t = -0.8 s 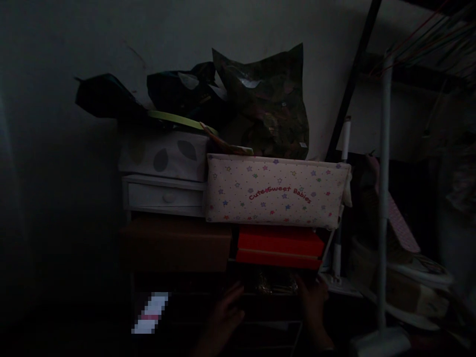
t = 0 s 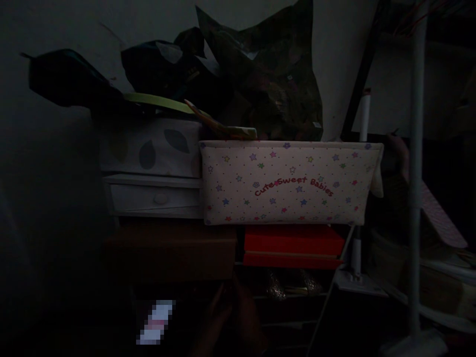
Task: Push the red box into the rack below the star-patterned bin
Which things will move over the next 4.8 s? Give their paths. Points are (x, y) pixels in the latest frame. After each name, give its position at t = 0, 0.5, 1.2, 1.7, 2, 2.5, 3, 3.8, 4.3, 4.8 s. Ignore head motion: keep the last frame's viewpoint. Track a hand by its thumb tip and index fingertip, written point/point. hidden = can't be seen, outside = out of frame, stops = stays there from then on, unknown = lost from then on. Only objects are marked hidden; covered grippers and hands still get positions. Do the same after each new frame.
left hand: (229, 304)/(226, 286) (237, 301)/(231, 281) (240, 305)/(233, 285) unknown
right hand: (236, 297)/(232, 273) (240, 285)/(246, 267) (242, 285)/(248, 268) (217, 310)/(216, 288) (209, 317)/(209, 289) (211, 306)/(217, 280) (223, 298)/(223, 278) (240, 296)/(244, 287) (235, 299)/(241, 277) (282, 286)/(286, 287)

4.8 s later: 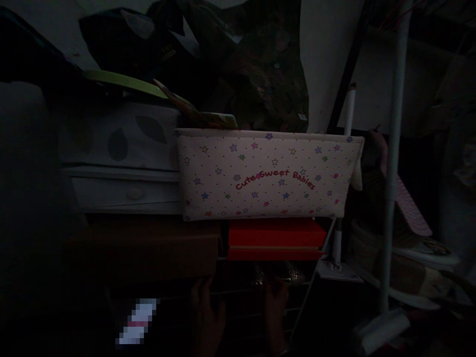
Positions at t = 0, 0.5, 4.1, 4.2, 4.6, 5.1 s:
glittery high-heeled shoe: (258, 277) (258, 277) hidden hidden (240, 272) (239, 272)
glittery high-heeled shoe: (294, 275) (294, 275) (260, 270) (258, 270) stops
left hand: (216, 295)/(213, 278) (242, 312)/(244, 281) unknown

